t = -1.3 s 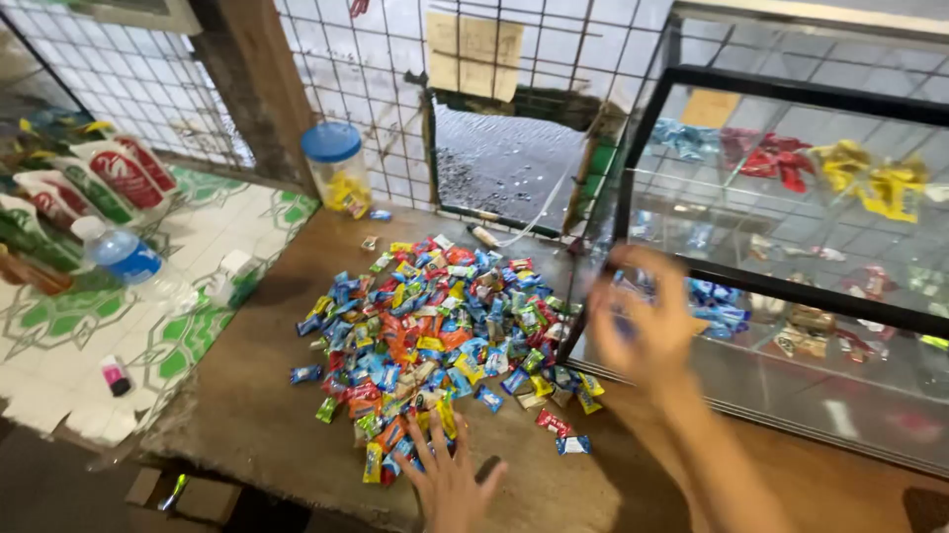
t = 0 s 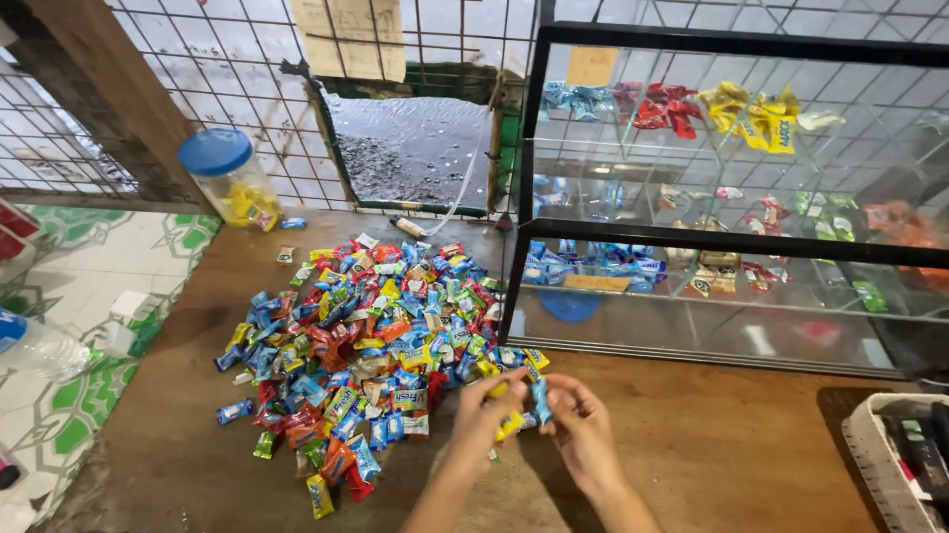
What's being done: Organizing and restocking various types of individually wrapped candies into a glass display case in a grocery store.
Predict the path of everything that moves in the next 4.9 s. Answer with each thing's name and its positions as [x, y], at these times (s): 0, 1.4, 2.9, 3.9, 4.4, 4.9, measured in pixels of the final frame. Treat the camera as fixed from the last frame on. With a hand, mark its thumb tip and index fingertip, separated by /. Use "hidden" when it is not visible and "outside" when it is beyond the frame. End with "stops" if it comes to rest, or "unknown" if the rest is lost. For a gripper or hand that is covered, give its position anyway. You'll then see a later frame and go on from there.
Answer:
light blue wrapped candy: [540, 397] outside hidden hidden hidden hidden
handful of yellow, green and blue candies: [509, 419] [502, 429] [533, 430] [531, 447] [523, 471] [574, 467]
blue and white wrapped candy: hidden hidden hidden [536, 426] [555, 436] [572, 446]
left hand: [521, 385]/[527, 373] [495, 416]/[518, 417] [532, 393]/[553, 399] [525, 406]/[556, 399] [520, 413]/[531, 420] [566, 419]/[586, 431]
right hand: [553, 396]/[548, 380] [681, 17]/outside [864, 199]/[881, 201] [589, 439]/[596, 441] [524, 464]/[537, 440] [648, 414]/[651, 410]

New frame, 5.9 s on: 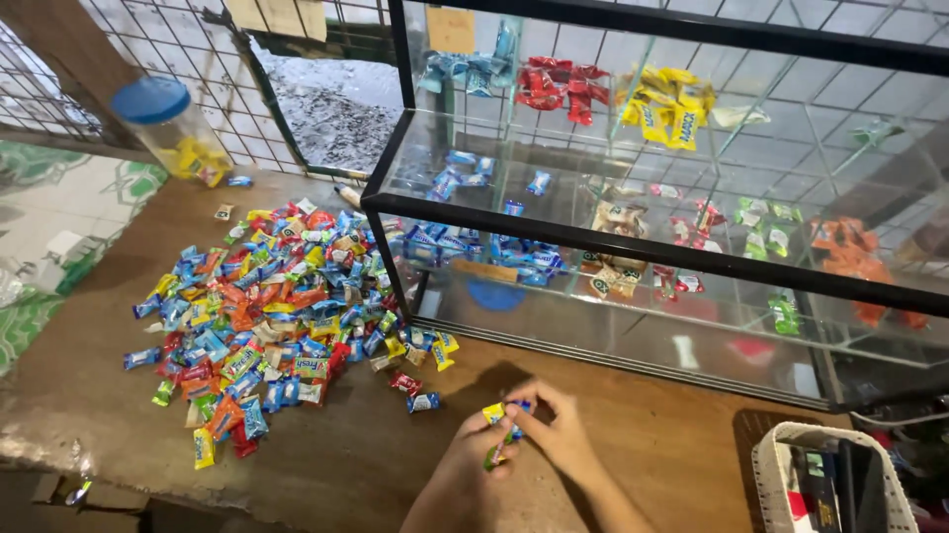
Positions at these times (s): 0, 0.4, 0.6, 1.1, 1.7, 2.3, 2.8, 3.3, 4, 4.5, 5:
handful of yellow, green and blue candies: [500, 435] [470, 417] [454, 423] [452, 413] [396, 397] [338, 378] [311, 388] [284, 393] [324, 390] [315, 384] [334, 383]
blue and white wrapped candy: [517, 410] [497, 413] [488, 380] hidden hidden hidden hidden hidden hidden hidden hidden
handful of yellow, blue and brown candies: hidden hidden hidden hidden hidden hidden hidden [348, 339] [467, 272] [482, 276] [532, 261]
left hand: [509, 419]/[516, 418] [485, 402]/[491, 408] [463, 396]/[468, 402] [456, 423]/[464, 384] [396, 409]/[413, 371] [337, 384]/[353, 356] [311, 390]/[323, 367] [286, 394]/[298, 371] [323, 390]/[341, 364] [314, 382]/[331, 357] [332, 382]/[350, 359]
right hand: [508, 414]/[505, 398] [505, 390]/[505, 380] [501, 368]/[507, 372] [494, 258]/[508, 251] [390, 234]/[413, 216] [396, 354]/[402, 349] [336, 409]/[353, 342] [341, 338]/[348, 323] [453, 261]/[465, 269] [489, 243]/[485, 241] [516, 240]/[537, 217]

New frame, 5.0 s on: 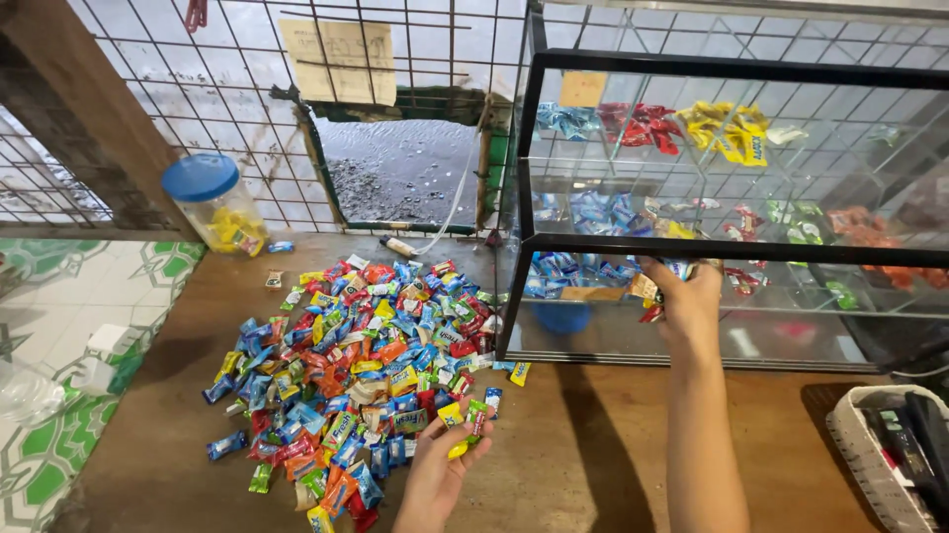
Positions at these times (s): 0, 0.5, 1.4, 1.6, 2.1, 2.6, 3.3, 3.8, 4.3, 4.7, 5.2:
handful of yellow, green and blue candies: [464, 425] [461, 423] [471, 429] [471, 427] [462, 428] [483, 406] [506, 430] [570, 363] [658, 271] [700, 180] [710, 155]
handful of yellow, blue and brown candies: [661, 277] [666, 272] [659, 331] [669, 296] [643, 319] [539, 404] [611, 358] [814, 65] outside [759, 7] hidden
red and white wrapped candy: [651, 312] [663, 303] [580, 424] stops
left hand: [467, 424]/[470, 399] [463, 422]/[467, 400] [475, 427]/[478, 404] [475, 427]/[478, 404] [468, 425]/[470, 401] [505, 408]/[502, 406] [511, 420]/[513, 413] unknown
right hand: [643, 259]/[660, 237] [677, 235]/[681, 231] [669, 315]/[655, 320] [670, 274]/[667, 278] [642, 296]/[627, 305] [549, 381]/[541, 381] [603, 361]/[600, 347] [796, 73]/[822, 65] outside outside outside

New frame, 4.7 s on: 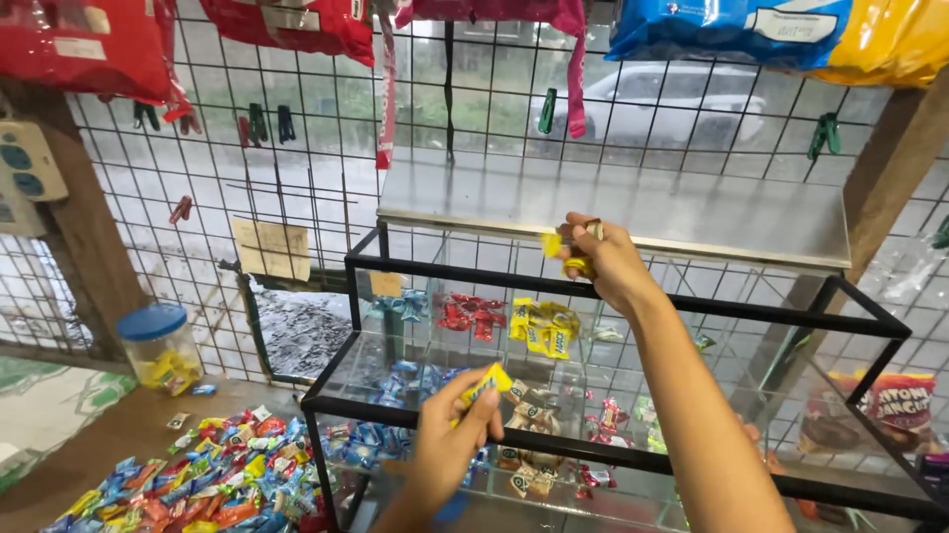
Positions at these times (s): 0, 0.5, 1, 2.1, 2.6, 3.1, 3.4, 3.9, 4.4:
handful of yellow, green and blue candies: [486, 388] [504, 365] [464, 388] [454, 394] [536, 463] hidden hidden hidden hidden
yellow Maxx candy: hidden hidden hidden [451, 395] [536, 463] outside [608, 440] hidden hidden
left hand: [493, 391]/[502, 371] [518, 368]/[518, 354] [463, 341]/[490, 344] [481, 385]/[503, 368] [538, 505]/[547, 426] outside/[599, 522] [544, 520]/[532, 470] outside/[450, 526] outside
right hand: [575, 226]/[565, 215] [571, 240]/[559, 233] [574, 300]/[578, 283] [682, 460]/[692, 455] [739, 518]/[753, 517] outside/[635, 532] [602, 443]/[617, 446] [601, 320]/[566, 304] [573, 520]/[579, 523]

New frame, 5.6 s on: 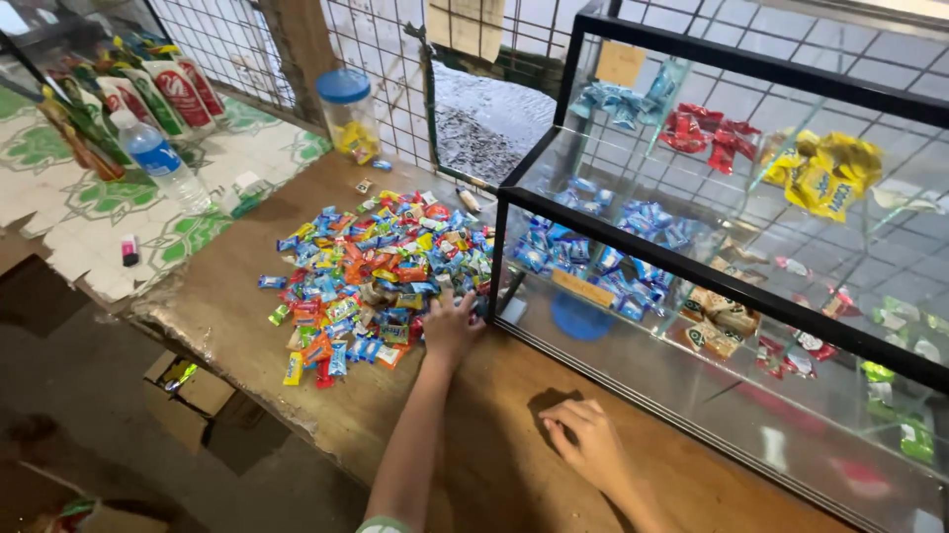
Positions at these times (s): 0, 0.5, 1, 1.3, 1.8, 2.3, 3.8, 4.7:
handful of red, blue and white candies: [466, 308] [524, 404] [560, 416] [564, 423] [567, 411] [557, 397] [517, 384] [538, 402]
red wrapped candy: hidden hidden [578, 393] [625, 394] [619, 445] [614, 451] [676, 409] [708, 353]
dark blue and white candy: hidden hidden hidden hidden hidden hidden [645, 388] [677, 325]
left hand: [482, 320]/[472, 294] [533, 409]/[524, 403] [574, 411]/[571, 401] [577, 406]/[581, 402] [567, 378]/[581, 388] [541, 361]/[558, 369] [503, 355]/[522, 358] [528, 371]/[542, 378]
right hand: [549, 421]/[546, 416] [552, 406]/[548, 396] [589, 400]/[578, 393] [651, 388]/[641, 390] [586, 427]/[594, 416] [578, 427]/[597, 404] [628, 396]/[636, 378] [676, 329]/[691, 308]

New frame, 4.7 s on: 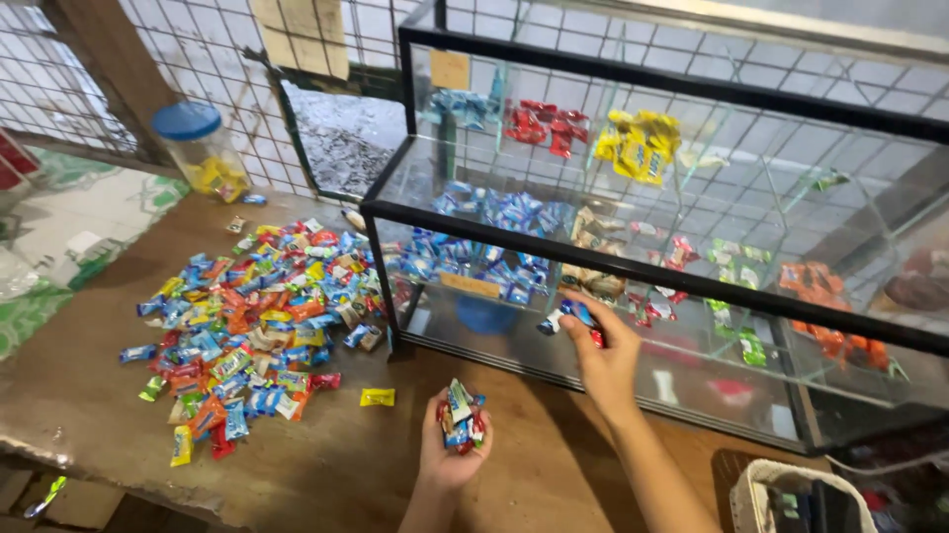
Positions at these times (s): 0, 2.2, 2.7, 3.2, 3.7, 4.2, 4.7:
handful of red, blue and white candies: [461, 417] hidden hidden [496, 427] [499, 428] [497, 401] [497, 388]
red wrapped candy: [596, 335] outside [839, 248] [674, 320] [576, 278] [570, 82] [563, 102]
dark blue and white candy: [564, 315] outside [857, 172] stops
right hand: [565, 318]/[574, 296] outside [935, 221]/[872, 171] [675, 335]/[705, 337] [612, 308]/[612, 313] [583, 80]/[579, 67] [509, 381]/[506, 347]

